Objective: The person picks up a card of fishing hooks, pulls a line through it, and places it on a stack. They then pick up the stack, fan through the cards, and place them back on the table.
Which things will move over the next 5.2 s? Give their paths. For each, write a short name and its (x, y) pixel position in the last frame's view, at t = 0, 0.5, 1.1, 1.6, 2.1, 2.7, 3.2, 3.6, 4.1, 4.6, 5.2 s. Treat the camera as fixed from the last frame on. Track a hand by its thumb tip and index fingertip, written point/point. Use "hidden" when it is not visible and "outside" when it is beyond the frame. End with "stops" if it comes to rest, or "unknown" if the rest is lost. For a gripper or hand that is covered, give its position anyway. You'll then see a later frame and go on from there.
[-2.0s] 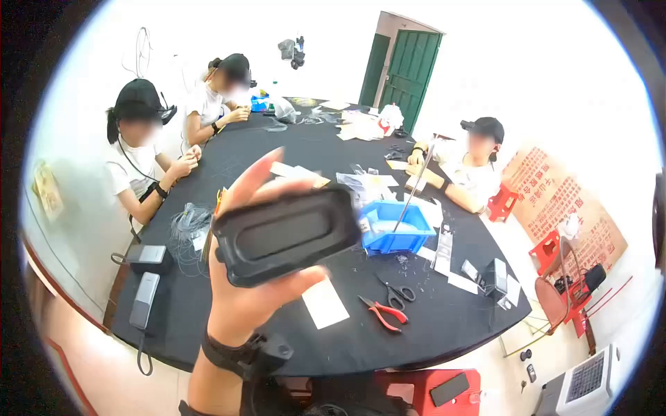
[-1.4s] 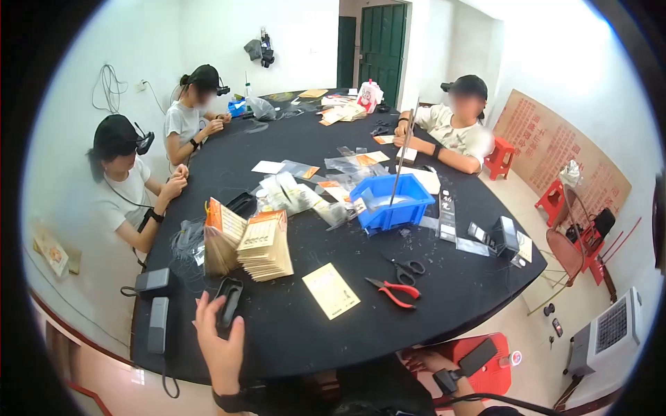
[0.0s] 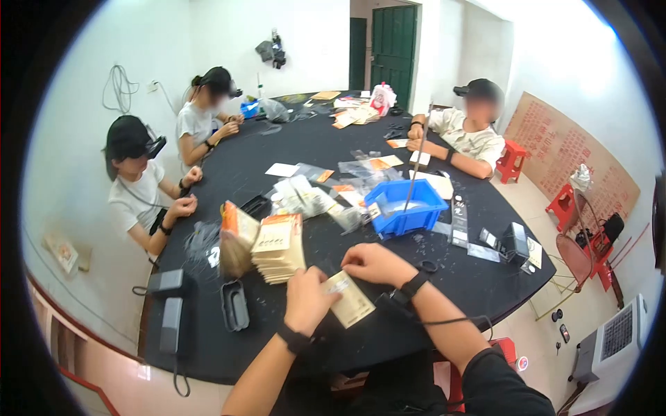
beige fishing hook card with line: (349, 300) (351, 276) (344, 271) (346, 270) (318, 278) (325, 281) (328, 281) (329, 280) (331, 274) stops
left hand: (338, 294)/(323, 280) (350, 262)/(348, 252) (338, 261)/(344, 257) (335, 262)/(340, 259) (315, 257)/(342, 247) (318, 259)/(342, 255) (322, 260)/(338, 254) (321, 258)/(336, 252) (319, 255)/(333, 251) (317, 250)/(329, 245) (318, 253)/(328, 251)
right hand: (348, 269)/(348, 265) (357, 242)/(356, 253) (353, 243)/(352, 259) (346, 258)/(354, 267) (350, 249)/(347, 243) (343, 270)/(344, 264) (346, 268)/(345, 262) (347, 264)/(340, 262) (355, 259)/(341, 246) (354, 259)/(340, 254) (345, 268)/(343, 277)

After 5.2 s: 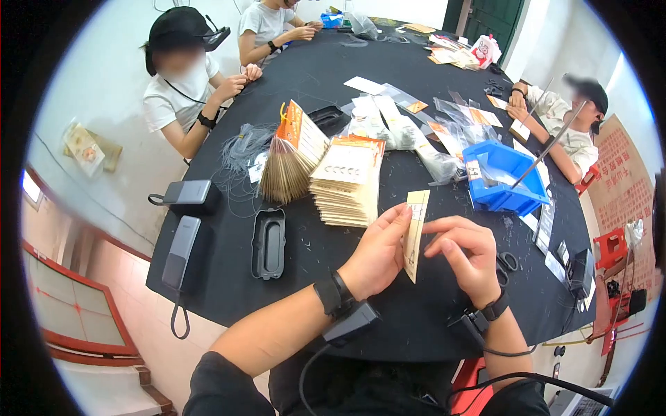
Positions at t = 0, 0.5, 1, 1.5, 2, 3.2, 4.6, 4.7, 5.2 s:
beige fishing hook card with line: (415, 234) (429, 239) (433, 241) (438, 232) (448, 228) stops
stack of orange-topped hook packets: (349, 180) (349, 180) (349, 180) (349, 180) (350, 180) (375, 208) (377, 258) stops
left hand: (405, 206)/(418, 206) (417, 215)/(423, 205) (432, 224)/(430, 208) (327, 194)/(319, 173) (314, 173)/(322, 181) (371, 256)/(357, 206) (398, 305)/(360, 224) (404, 307)/(364, 226) (410, 313)/(388, 237)
right hand: (442, 244)/(432, 253) (456, 219)/(439, 230) (464, 222)/(448, 227) (472, 213)/(478, 209) (395, 188)/(397, 203) (370, 244)/(388, 196) (379, 309)/(406, 225) (378, 307)/(402, 228) (385, 306)/(403, 231)

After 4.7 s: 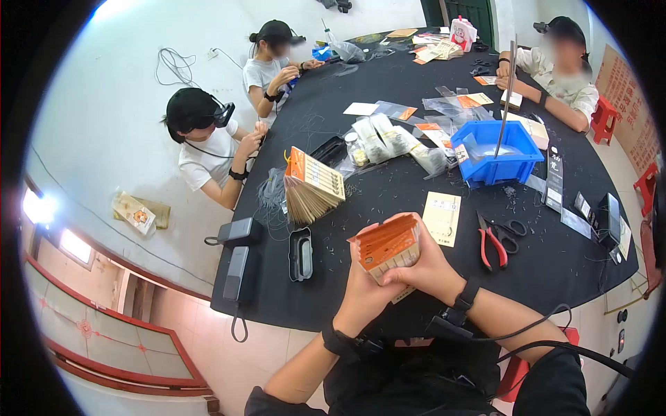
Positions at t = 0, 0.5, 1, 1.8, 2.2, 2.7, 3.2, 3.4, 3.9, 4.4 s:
stack of orange-topped hook packets: (388, 250) (385, 248) (427, 230) (415, 202) (393, 209) (365, 198) (370, 195) (373, 197) (384, 211) (373, 209)
orange-topped hook packet: hidden hidden (436, 218) (417, 178) (414, 164) (433, 256) (433, 243) (430, 258) stops
orange-topped hook packet: hidden hidden hidden hidden hidden hidden hidden (357, 189) (375, 193) (422, 199)
left hand: (410, 286)/(364, 225) (418, 291)/(384, 229) (433, 249)/(423, 216) (388, 194)/(425, 190) (379, 203)/(406, 198) (347, 193)/(376, 181) (350, 193)/(378, 184) (353, 195)/(379, 187) (365, 196)/(392, 193) (356, 195)/(382, 188)
right hand: (378, 283)/(388, 219) (383, 282)/(389, 220) (420, 215)/(424, 196) (407, 171)/(410, 160) (421, 152)/(420, 145) (433, 242)/(428, 238) (433, 231)/(438, 226) (432, 200)/(440, 197) (407, 197)/(409, 202) (451, 197)/(455, 202)

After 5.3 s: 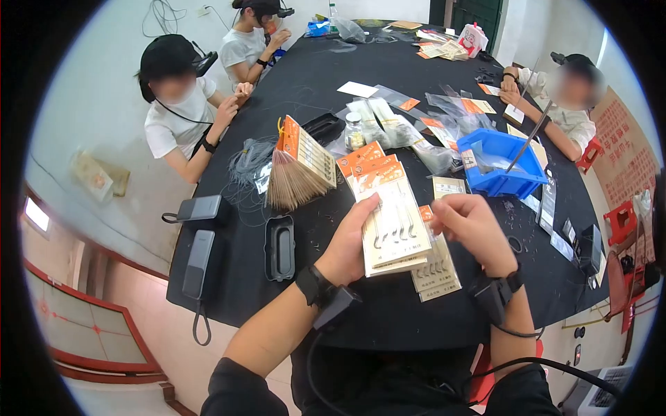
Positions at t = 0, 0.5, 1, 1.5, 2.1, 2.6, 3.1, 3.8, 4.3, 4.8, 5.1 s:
stack of orange-topped hook packets: (389, 213) (387, 216) (373, 207) (389, 219) (370, 207) (381, 211) (382, 217) (379, 213) (384, 224) (380, 216) (385, 221)
orange-topped hook packet: (394, 211) (425, 186) (423, 245) hidden hidden hidden hidden hidden hidden hidden hidden
orange-topped hook packet: hidden hidden (375, 203) (392, 220) (440, 185) (397, 280) (397, 280) hidden hidden hidden hidden
orange-topped hook packet: hidden hidden hidden hidden hidden (381, 207) (409, 186) (390, 290) stops
orange-topped hook packet: hidden hidden hidden hidden hidden hidden hidden (382, 211) (409, 187) (424, 222) (421, 207)
left hand: (372, 195)/(399, 194) (366, 188)/(400, 192) (353, 182)/(386, 180) (366, 192)/(398, 193) (346, 181)/(381, 178) (355, 186)/(386, 185) (356, 184)/(391, 185) (352, 183)/(384, 183) (358, 186)/(397, 190) (355, 187)/(386, 186) (359, 188)/(387, 188)
right hand: (429, 205)/(437, 225) (444, 190)/(439, 206) (440, 231)/(452, 245) (409, 226)/(418, 240) (455, 190)/(456, 210) (425, 210)/(433, 231) (444, 191)/(437, 210) (427, 205)/(440, 226) (430, 200)/(420, 212) (433, 227)/(447, 228) (413, 224)/(424, 236)

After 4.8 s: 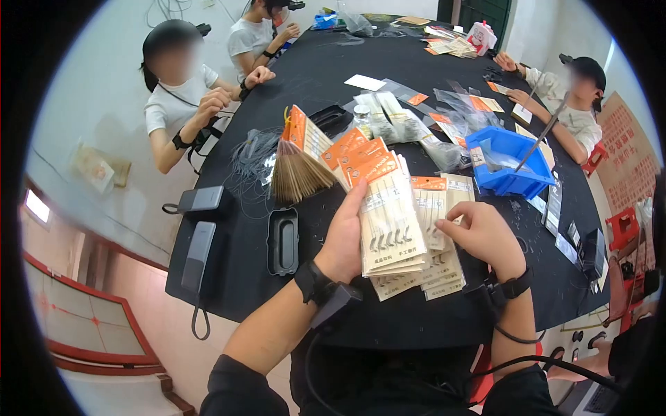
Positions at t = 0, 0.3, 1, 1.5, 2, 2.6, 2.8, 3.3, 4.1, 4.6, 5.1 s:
stack of orange-topped hook packets: (387, 211) (392, 216) (385, 212) (385, 211) (391, 215) (385, 207) (387, 209) (386, 215) (388, 211) (351, 235) (343, 290)
orange-topped hook packet: (432, 218) (430, 204) hidden hidden hidden hidden hidden hidden hidden hidden hidden
orange-topped hook packet: hidden (395, 215) (451, 182) (425, 196) hidden hidden hidden hidden hidden hidden hidden
orange-topped hook packet: hidden hidden (389, 212) (389, 213) (436, 165) (430, 214) (430, 214) hidden hidden hidden hidden
orange-topped hook packet: hidden hidden hidden hidden hidden (389, 207) (392, 210) (429, 166) (427, 208) hidden hidden
left hand: (362, 180)/(394, 181) (366, 182)/(395, 183) (353, 179)/(383, 176) (359, 181)/(383, 177) (370, 183)/(388, 179) (354, 176)/(373, 171) (354, 176)/(376, 173) (358, 177)/(389, 172) (356, 176)/(381, 172) (333, 254)/(334, 212) (355, 326)/(332, 276)
right hand: (441, 225)/(455, 226) (422, 221)/(433, 233) (463, 189)/(454, 195) (413, 230)/(422, 240) (453, 190)/(442, 197) (447, 209)/(445, 211) (439, 203)/(438, 219) (454, 188)/(444, 202) (425, 216)/(440, 227) (372, 279)/(405, 268) (354, 304)/(374, 286)

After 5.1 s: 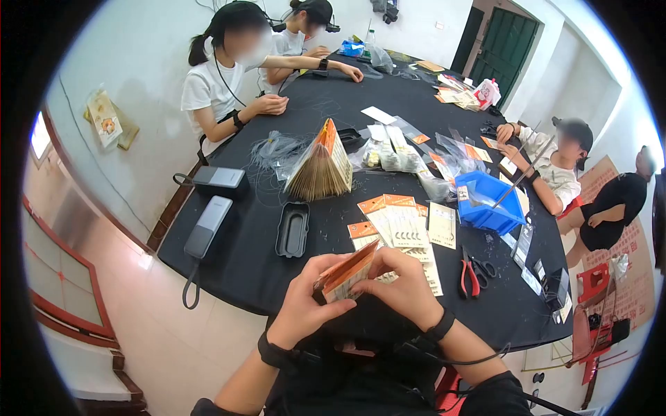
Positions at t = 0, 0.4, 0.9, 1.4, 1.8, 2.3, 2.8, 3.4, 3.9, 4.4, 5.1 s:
orange-topped hook packet: hidden hidden hidden hidden (433, 221) (394, 237) hidden hidden hidden hidden hidden
orange-topped hook packet: hidden hidden hidden hidden hidden hidden hidden hidden (407, 243) (422, 233) hidden
left hand: (355, 304)/(342, 259) (357, 307)/(342, 259) (349, 294)/(339, 259) (353, 300)/(339, 258) (349, 296)/(339, 259) (352, 299)/(339, 260) (352, 299)/(340, 259) (351, 298)/(341, 260) (355, 304)/(343, 263) (355, 301)/(346, 263) (356, 301)/(348, 273)
right hand: (355, 286)/(374, 273) (369, 279)/(366, 257) (435, 247)/(446, 228) (367, 280)/(377, 274) (447, 227)/(438, 219) (363, 290)/(373, 275) (426, 242)/(426, 230) (358, 286)/(374, 274) (414, 253)/(411, 241) (375, 283)/(388, 266) (426, 249)/(429, 249)

